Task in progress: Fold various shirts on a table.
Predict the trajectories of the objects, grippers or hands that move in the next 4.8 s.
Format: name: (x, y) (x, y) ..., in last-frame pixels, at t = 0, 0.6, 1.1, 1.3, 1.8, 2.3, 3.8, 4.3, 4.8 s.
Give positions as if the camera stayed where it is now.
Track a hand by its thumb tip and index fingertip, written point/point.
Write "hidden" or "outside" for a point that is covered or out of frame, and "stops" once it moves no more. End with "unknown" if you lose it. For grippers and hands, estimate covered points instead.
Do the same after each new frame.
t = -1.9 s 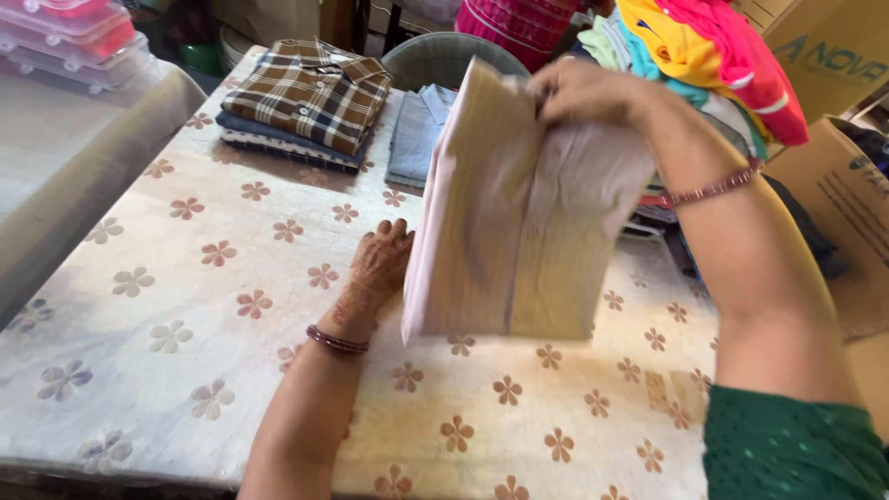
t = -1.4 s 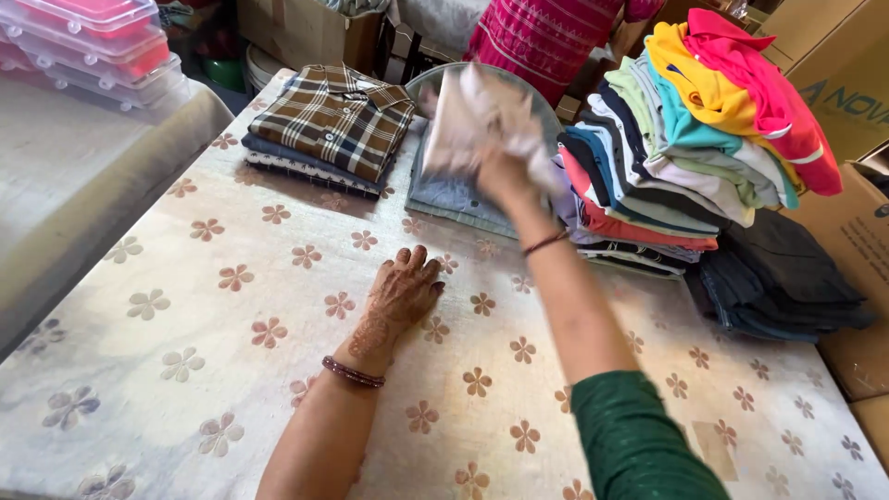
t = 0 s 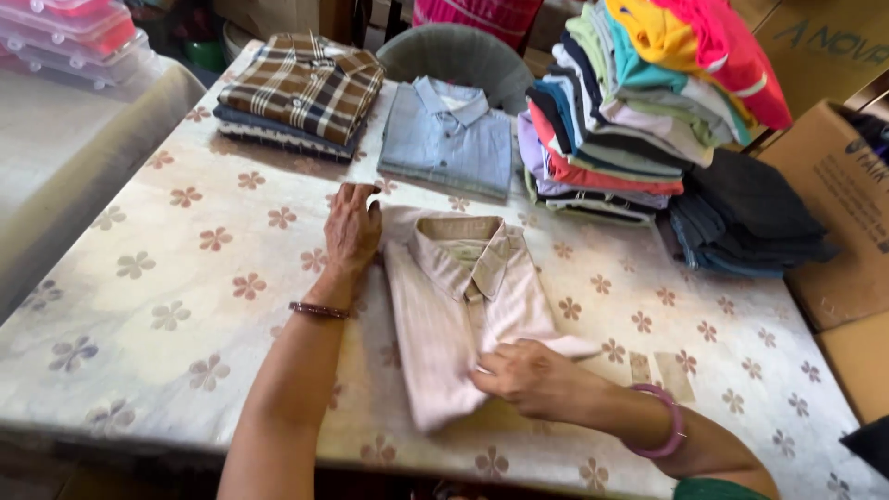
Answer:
pale pink striped shirt: (465, 317) (552, 312) (544, 306) (538, 308) (553, 299) (553, 302) (547, 310) (542, 310) (511, 315)
left hand: (374, 205)/(373, 190) (474, 276)/(474, 250) (460, 275)/(457, 264) (478, 284)/(466, 276) (526, 322)/(508, 275) (468, 233)/(477, 248) (462, 243)/(445, 216) (466, 268)/(434, 236) (463, 273)/(431, 205)
right hand: (499, 371)/(476, 365) (564, 357)/(564, 323) (512, 351)/(498, 315) (555, 295)/(534, 296) (670, 277)/(643, 256) (682, 284)/(655, 258) (523, 385)/(520, 356) (532, 337)/(539, 336) (612, 324)/(606, 275)

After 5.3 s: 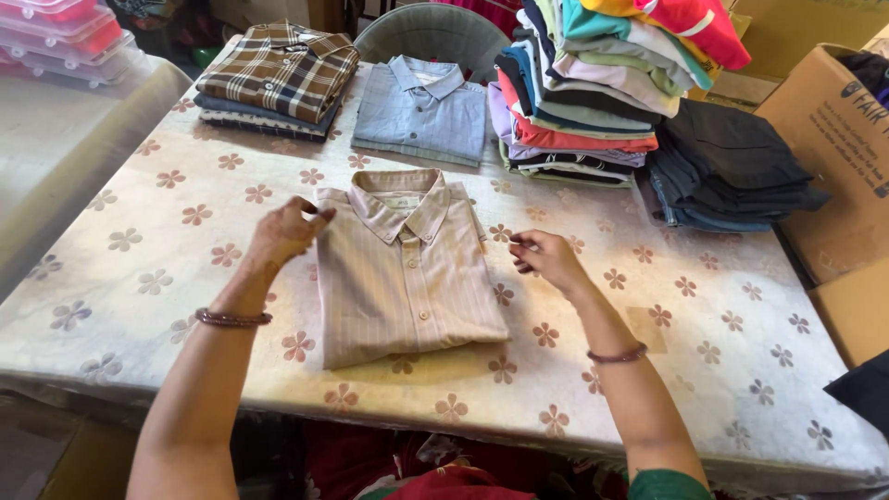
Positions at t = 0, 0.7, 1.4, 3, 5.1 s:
pale pink striped shirt: (407, 271) (410, 267) (408, 269) (422, 72) (412, 82)
left hand: (335, 213)/(312, 210) (342, 193)/(315, 173) (345, 219)/(310, 212) (370, 114)/(364, 99) unknown
right hand: (512, 247)/(510, 239) (467, 215)/(481, 221) (461, 220)/(473, 218) (443, 129)/(451, 123) (487, 272)/(498, 241)

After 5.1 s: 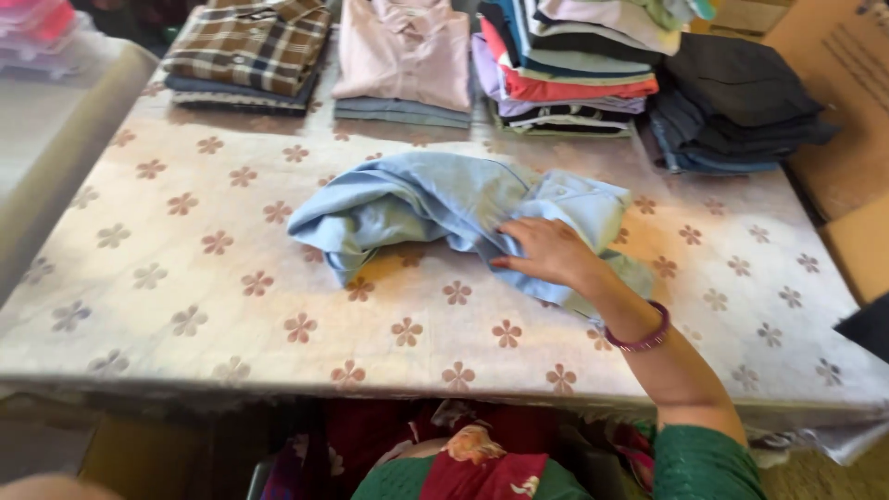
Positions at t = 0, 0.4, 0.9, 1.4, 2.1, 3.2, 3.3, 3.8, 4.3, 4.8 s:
light blue long-sleeved shirt: (465, 215) (462, 226) (524, 268) (497, 322) (472, 259) (432, 276) (431, 272) (431, 280) (431, 296) (457, 308)
right hand: (494, 264)/(502, 230) (551, 251)/(551, 243) (624, 239)/(630, 188) (776, 238)/(755, 228) (545, 304)/(533, 257) (540, 336)/(510, 297) (573, 320)/(541, 293) (530, 416)/(504, 364) (600, 337)/(595, 284) (678, 379)/(685, 345)

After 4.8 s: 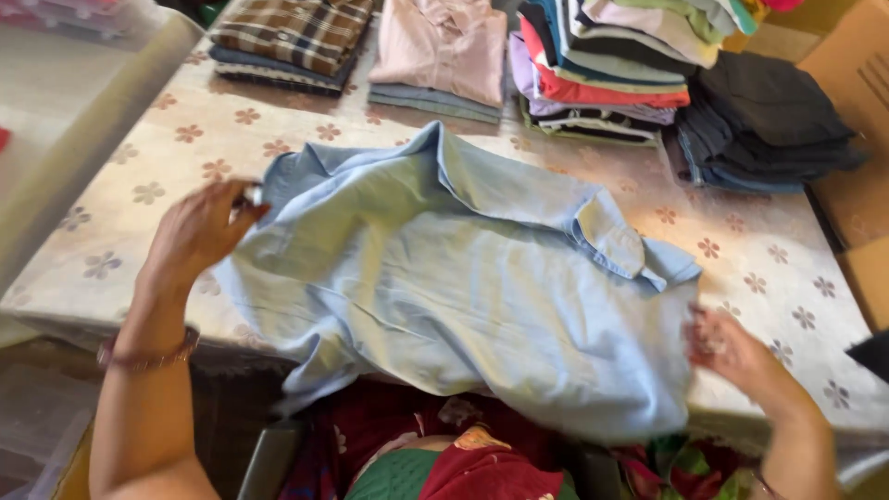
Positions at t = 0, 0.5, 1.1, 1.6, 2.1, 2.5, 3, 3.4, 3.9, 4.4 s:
light blue long-sleeved shirt: (465, 278) (461, 271) (460, 227) (457, 256) (465, 254) (460, 254) (456, 267) (454, 261) (460, 261) (467, 263)
left hand: (267, 207)/(254, 186) (317, 161)/(317, 133) (291, 80)/(291, 56) (240, 244)/(218, 264) (264, 271)/(212, 235) (244, 303)/(232, 274) (229, 318)/(192, 289) (253, 352)/(216, 303) (296, 314)/(273, 260) (341, 172)/(328, 180)
right hand: (681, 363)/(690, 333) (635, 249)/(638, 227) (631, 166)/(637, 140) (694, 329)/(718, 330) (663, 340)/(694, 325) (679, 351)/(685, 340) (700, 369)/(714, 366) (693, 392)/(700, 380) (656, 358)/(692, 332) (577, 281)/(582, 253)

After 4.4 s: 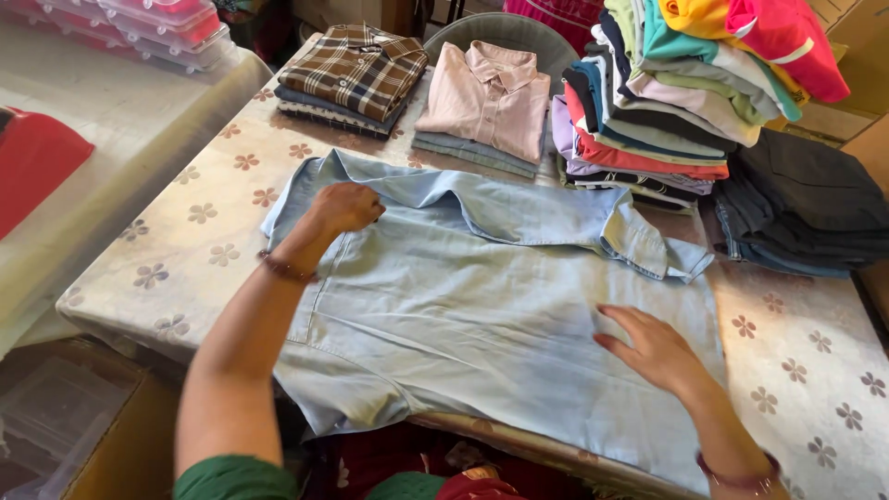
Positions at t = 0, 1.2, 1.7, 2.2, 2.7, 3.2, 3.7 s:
light blue long-sleeved shirt: (493, 306) (482, 288) (476, 291) (470, 291) (468, 277) (451, 277) (460, 272)
left hand: (383, 209)/(370, 215) (396, 156)/(382, 142) (407, 162)/(387, 143) (414, 166)/(389, 144) (421, 164)/(397, 143) (406, 177)/(377, 156) (384, 194)/(354, 165)
right hand: (601, 335)/(607, 307) (620, 220)/(645, 212) (656, 224)/(671, 218) (547, 232)/(547, 228) (648, 249)/(662, 250) (514, 266)/(534, 231) (671, 305)/(704, 289)

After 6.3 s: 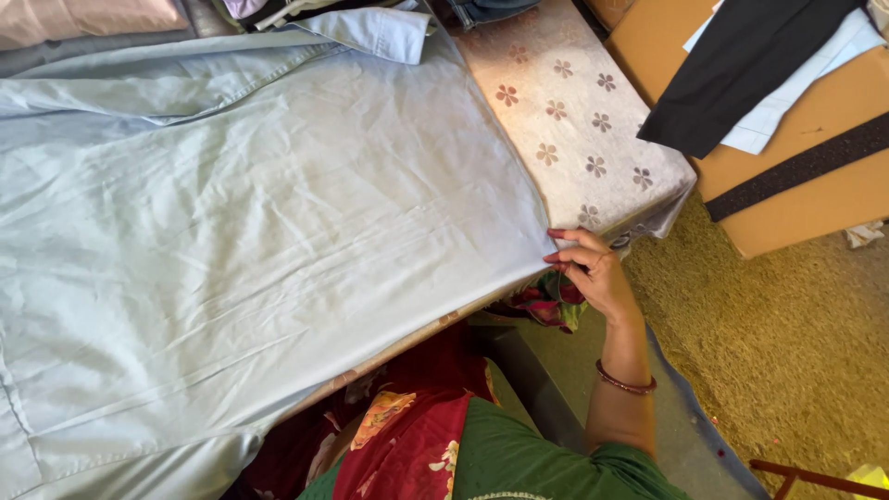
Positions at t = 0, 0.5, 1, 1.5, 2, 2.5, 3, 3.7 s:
light blue long-sleeved shirt: (243, 229) (255, 236) (221, 250) (257, 250) (277, 245) (274, 223) (274, 234) (249, 241)
right hand: (558, 266)/(547, 261) (384, 285)/(386, 230) (508, 217)/(545, 178) (243, 275)/(207, 213) (458, 143)/(465, 108) (194, 154)/(220, 133) (375, 79)/(394, 53) (404, 86)/(419, 65)

